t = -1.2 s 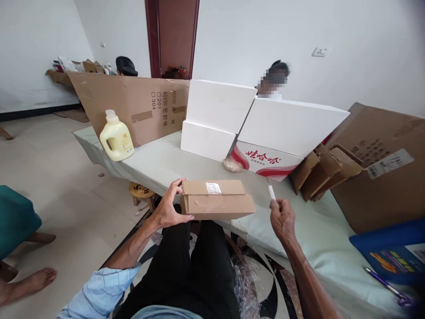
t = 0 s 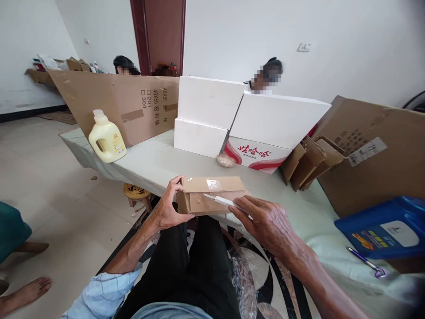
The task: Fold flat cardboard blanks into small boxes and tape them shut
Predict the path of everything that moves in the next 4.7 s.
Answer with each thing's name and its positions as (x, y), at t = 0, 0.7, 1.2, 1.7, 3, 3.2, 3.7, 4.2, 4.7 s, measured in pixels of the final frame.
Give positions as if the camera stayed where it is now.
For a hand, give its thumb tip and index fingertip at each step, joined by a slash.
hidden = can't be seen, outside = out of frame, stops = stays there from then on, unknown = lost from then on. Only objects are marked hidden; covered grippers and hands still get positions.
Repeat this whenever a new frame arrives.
white utility knife: (224, 202) (232, 200) (271, 200) (274, 218) stops
piece of clear tape: (213, 184) (215, 185) (218, 193) (214, 189) hidden hidden hidden hidden hidden
left hand: (192, 213)/(185, 191) (193, 213)/(186, 191) (187, 210)/(183, 185) (187, 209)/(185, 178) (208, 190)/(208, 193) (207, 190)/(209, 194) (207, 201)/(213, 197) (207, 197)/(210, 202) (209, 189)/(208, 194)
right hand: (233, 205)/(239, 214) (236, 203)/(243, 212) (270, 203)/(270, 208) (261, 195)/(257, 195) (221, 189)/(218, 194) (221, 189)/(218, 194) (221, 189)/(218, 193) (221, 189)/(217, 192) (225, 183)/(223, 196)

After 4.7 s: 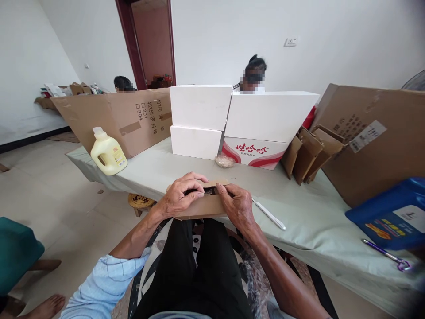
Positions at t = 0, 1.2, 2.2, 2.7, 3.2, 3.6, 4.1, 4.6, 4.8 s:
small brown cardboard box: (206, 200) (203, 218) (205, 227) (206, 215) (207, 216) (206, 216) (206, 219) stops
piece of clear tape: hidden hidden hidden hidden hidden hidden (201, 216) (199, 224) (199, 225)
left hand: (202, 190)/(202, 196) (201, 214)/(201, 211) (197, 232)/(202, 213) (199, 213)/(207, 210) (202, 216)/(206, 220) (200, 214)/(199, 223) (196, 210)/(198, 212) (197, 220)/(200, 224) (196, 218)/(198, 223)
right hand: (218, 183)/(219, 197) (218, 204)/(219, 215) (222, 204)/(219, 224) (221, 211)/(215, 226) (220, 210)/(216, 226) (220, 212)/(214, 228) (224, 221)/(217, 235) (222, 228)/(215, 239) (221, 229)/(214, 238)

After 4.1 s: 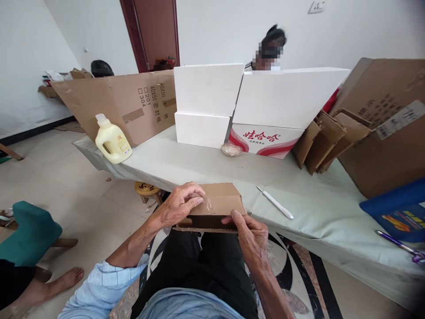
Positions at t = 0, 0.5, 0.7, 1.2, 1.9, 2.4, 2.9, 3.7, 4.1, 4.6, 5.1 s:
small brown cardboard box: (212, 207) (212, 210) (212, 210) (210, 212) (211, 211) (209, 208) (213, 174) (209, 177) stops
piece of clear tape: (208, 204) (206, 212) (205, 213) (203, 216) (199, 214) (178, 194) (196, 188) (229, 206) (244, 198) (239, 147) (237, 151)
left hand: (202, 199)/(205, 201) (204, 208)/(207, 212) (203, 206)/(205, 211) (200, 208)/(199, 215) (199, 210)/(197, 217) (176, 192)/(173, 198) (194, 184)/(190, 189) (229, 200)/(222, 205) (220, 190)/(219, 191) (185, 176)/(186, 177) (178, 176)/(180, 175)
right hand: (232, 210)/(224, 223) (229, 217)/(221, 226) (229, 218)/(220, 226) (226, 219)/(218, 228) (228, 220)/(221, 230) (236, 219)/(225, 231) (232, 188)/(226, 194) (235, 202)/(231, 207) (249, 192)/(245, 199) (240, 145)/(242, 151) (236, 151)/(239, 150)

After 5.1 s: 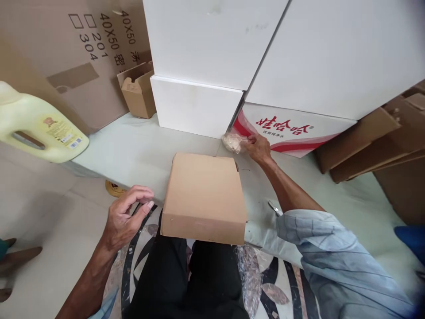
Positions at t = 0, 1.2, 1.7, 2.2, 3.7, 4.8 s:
small brown cardboard box: (205, 197) (207, 248) (221, 294) (224, 263) outside (213, 282)
left hand: (150, 201)/(153, 199) (162, 238)/(160, 231) (154, 256)/(145, 248) (162, 249)/(181, 210) (160, 286)/(155, 214) (167, 216)/(133, 183)
right hand: (241, 143)/(245, 141) (243, 272)/(236, 234) (263, 249)/(247, 231) unknown

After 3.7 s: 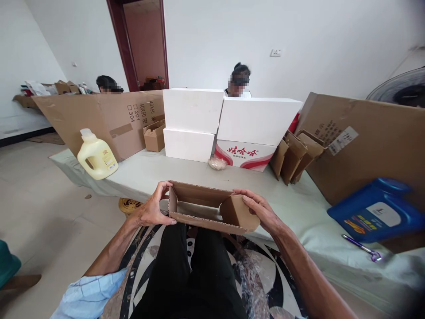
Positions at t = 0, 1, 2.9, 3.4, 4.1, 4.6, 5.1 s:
small brown cardboard box: (211, 207) (200, 212) hidden (317, 157) (284, 160) stops
left hand: (176, 220)/(172, 186) (178, 186)/(160, 175) (186, 205)/(179, 207) (187, 205)/(181, 206) (183, 204)/(182, 204) (183, 204)/(184, 201) (182, 200)/(183, 201)

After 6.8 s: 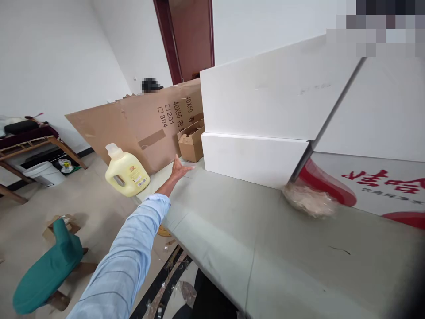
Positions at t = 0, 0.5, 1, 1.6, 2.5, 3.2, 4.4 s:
small brown cardboard box: (191, 144) (192, 144) (177, 206) outside hidden outside hidden
left hand: (195, 167)/(179, 155) (197, 158)/(176, 144) (172, 229)/(148, 195) outside/(203, 245) outside/(210, 299) outside/(216, 268) outside/(214, 268)

